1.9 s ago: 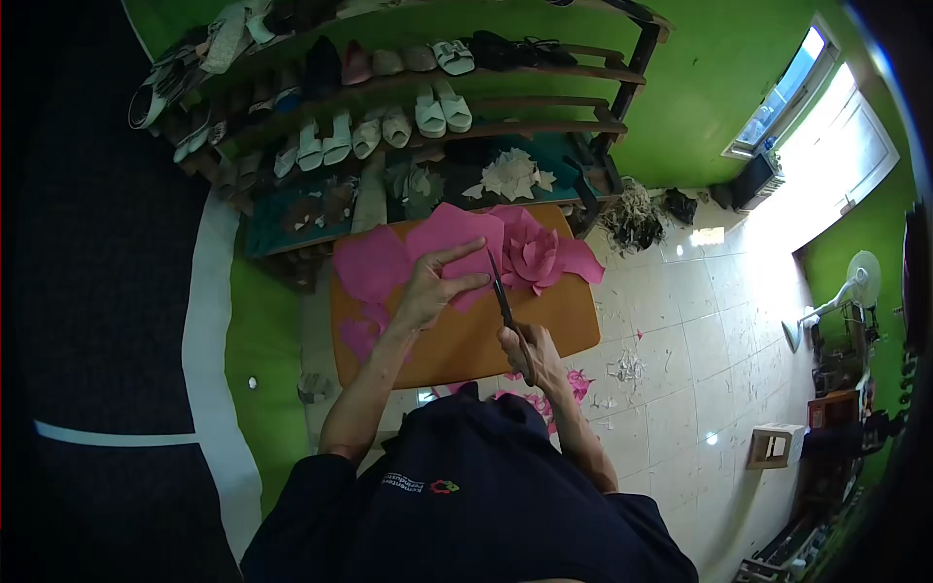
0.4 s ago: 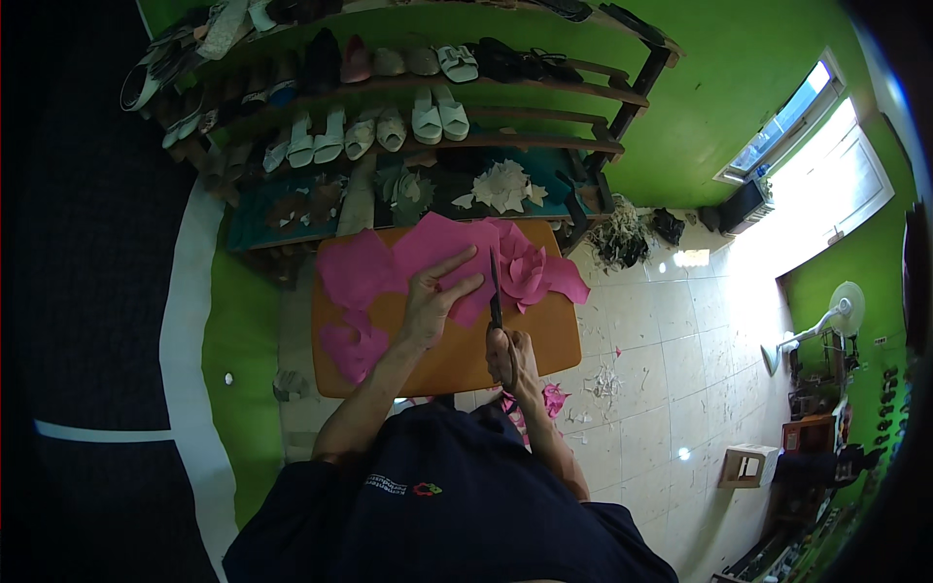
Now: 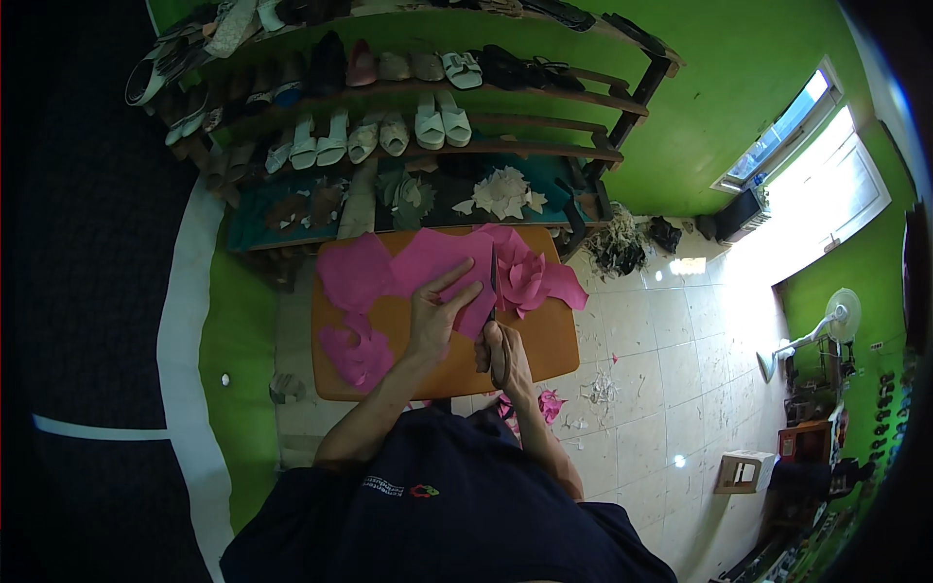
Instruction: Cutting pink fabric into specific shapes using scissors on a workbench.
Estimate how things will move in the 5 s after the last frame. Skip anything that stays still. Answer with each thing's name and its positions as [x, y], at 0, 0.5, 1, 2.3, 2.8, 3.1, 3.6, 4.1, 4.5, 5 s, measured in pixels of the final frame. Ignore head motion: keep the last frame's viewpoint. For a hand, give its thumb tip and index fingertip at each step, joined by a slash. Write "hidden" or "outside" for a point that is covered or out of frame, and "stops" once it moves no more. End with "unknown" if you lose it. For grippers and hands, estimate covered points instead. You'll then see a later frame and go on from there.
pink fabric piece: [448, 271] [444, 275] [446, 276] [443, 263] [451, 262] [455, 262] [455, 260] [452, 252] [452, 253] [454, 266]
left hand: [478, 290]/[472, 262] [477, 290]/[466, 261] [477, 294]/[469, 266] [463, 289]/[455, 251] [461, 286]/[460, 250] [471, 280]/[464, 252] [474, 285]/[468, 251] [466, 278]/[464, 242] stops
right hand: [491, 319]/[481, 347] [487, 317]/[483, 349] [488, 317]/[484, 345] [489, 322]/[503, 353] [495, 330]/[510, 363] [492, 330]/[497, 362] [495, 319]/[504, 353] [489, 316]/[507, 352] [494, 320]/[512, 355] [489, 328]/[492, 355]

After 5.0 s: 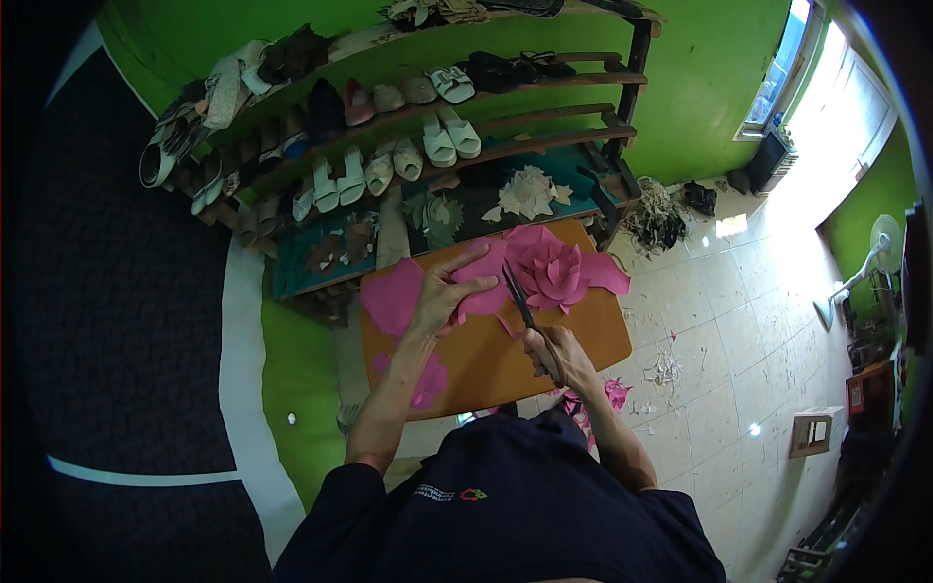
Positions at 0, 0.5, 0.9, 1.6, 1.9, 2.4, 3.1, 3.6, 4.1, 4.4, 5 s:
large dark scissors: [529, 322] [527, 322] [530, 323] [526, 312] [531, 310] [527, 309] [528, 326] [528, 328] [532, 320] [530, 334] [532, 341]
pink fabric piece: [480, 275] [484, 274] [482, 268] [487, 274] [489, 274] [494, 273] [480, 296] [483, 293] [490, 305] [469, 314] [471, 322]
left hand: [490, 283]/[486, 250] [500, 293]/[497, 257] [497, 292]/[495, 256] [502, 293]/[493, 254] [504, 287]/[489, 252] [506, 281]/[489, 252] [495, 297]/[493, 267] [495, 296]/[492, 267] [500, 310]/[502, 282] [476, 310]/[485, 285] [476, 325]/[491, 303]
right hand: [524, 329]/[534, 355] [517, 333]/[537, 357] [520, 333]/[547, 362] [524, 321]/[531, 351] [522, 319]/[532, 348] [517, 318]/[527, 349] [514, 339]/[537, 358] [512, 342]/[539, 366] [520, 330]/[541, 359] [529, 346]/[542, 369] [525, 357]/[552, 375]

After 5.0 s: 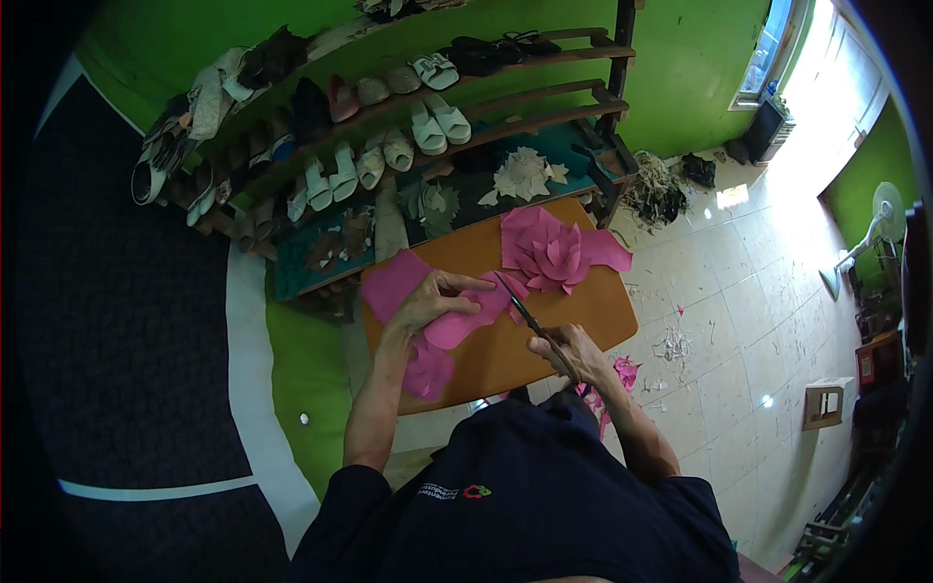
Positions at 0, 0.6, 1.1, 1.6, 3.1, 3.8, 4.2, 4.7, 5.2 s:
large dark scissors: [534, 325] [536, 332] [551, 317] [540, 325] [526, 326] stops
pink fabric piece: [469, 310] [469, 317] [462, 288] [459, 273] [485, 259] [496, 268] [492, 269] [488, 272] [495, 280]
left hand: [475, 312]/[489, 289] [478, 319]/[492, 297] [465, 277]/[462, 256] [451, 281]/[450, 262] [491, 295]/[495, 263] [495, 298]/[499, 258] [493, 302]/[496, 258] [484, 294]/[490, 255] [491, 303]/[494, 258]

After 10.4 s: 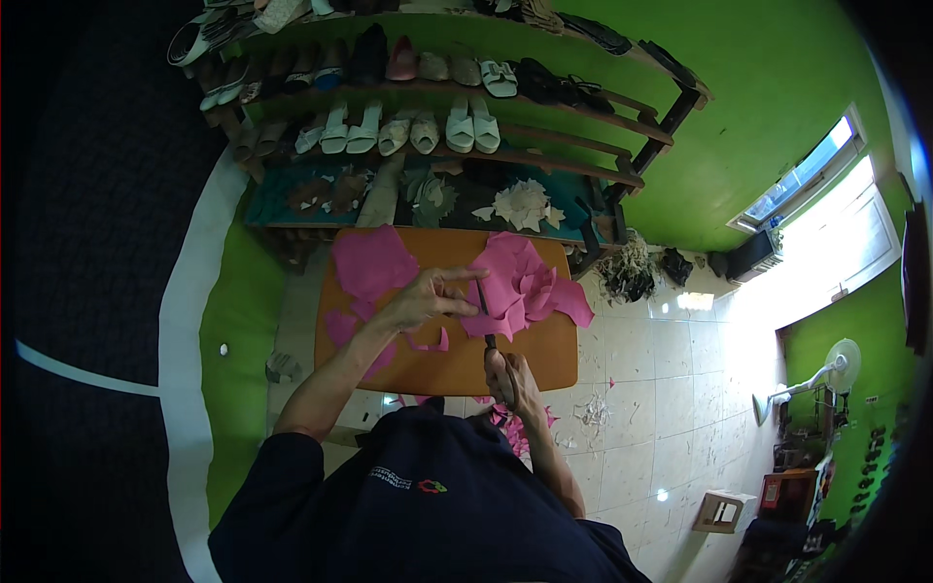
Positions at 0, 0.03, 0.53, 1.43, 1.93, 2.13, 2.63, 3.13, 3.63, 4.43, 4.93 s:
large dark scissors: [490, 338] [489, 338] [489, 335] [490, 338] [489, 335] [486, 339] [486, 338] [482, 341] [479, 345] [483, 348] [476, 381]
pink fabric piece: [494, 294] [493, 294] [491, 288] [490, 290] [484, 284] [479, 288] [472, 288] [464, 288] [461, 296] [458, 303] [420, 311]
left hand: [471, 315]/[487, 277] [470, 315]/[486, 276] [476, 310]/[483, 273] [473, 309]/[478, 274] [475, 307]/[475, 273] [467, 303]/[467, 270] [470, 310]/[468, 273] [470, 315]/[463, 281] [467, 316]/[462, 288] [471, 325]/[462, 296] [431, 324]/[420, 293]
right hand: [489, 348]/[494, 376] [489, 348]/[494, 376] [484, 352]/[496, 376] [484, 350]/[495, 376] [482, 348]/[492, 375] [487, 348]/[491, 380] [482, 351]/[489, 376] [475, 352]/[486, 382] [471, 353]/[476, 380] [472, 351]/[475, 380] [467, 381]/[479, 403]

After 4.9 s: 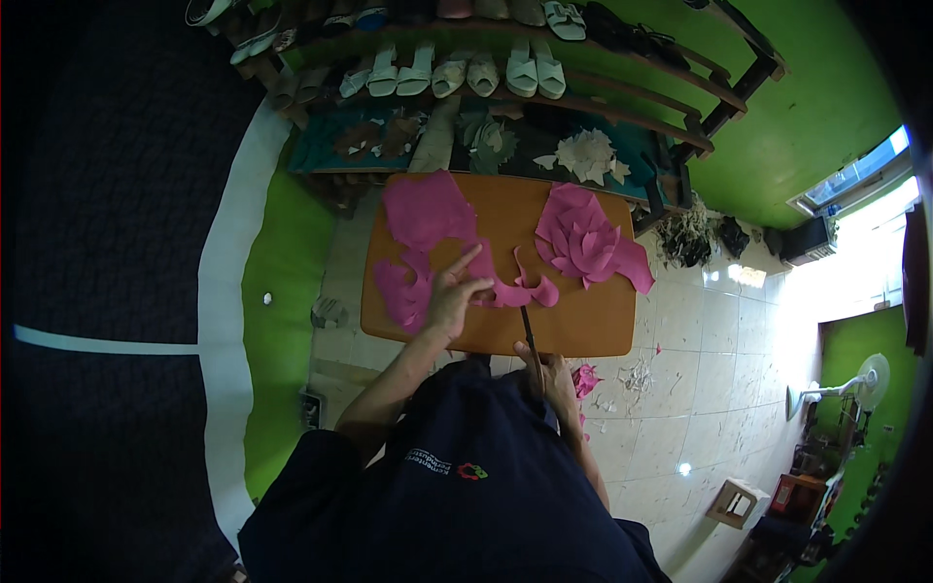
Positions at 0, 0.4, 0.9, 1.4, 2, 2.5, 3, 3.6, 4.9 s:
large dark scissors: [532, 347] [538, 354] [547, 360] [582, 383] [615, 405] [591, 383] [553, 353] [542, 335] [542, 350]
pink fabric piece: [480, 271] [413, 260] [395, 280] [407, 283] stops
pink fabric piece: [429, 210] [429, 210] [429, 210] [429, 210] [429, 210] [429, 210] [428, 214] [456, 205] [536, 280]
left hand: [489, 283]/[479, 248] [408, 273]/[391, 242] [411, 293]/[397, 273] [543, 307]/[529, 276] [569, 411]/[572, 399] [438, 276]/[428, 271] [415, 221]/[397, 224] [450, 223]/[418, 206] [516, 303]/[515, 275]
right hand: [523, 347]/[532, 370] [528, 364]/[536, 380] [542, 370]/[554, 392] [570, 389]/[572, 413] [608, 412]/[611, 431] [583, 398]/[594, 405] [540, 364]/[557, 385] [530, 341]/[545, 368] [539, 360]/[542, 381]

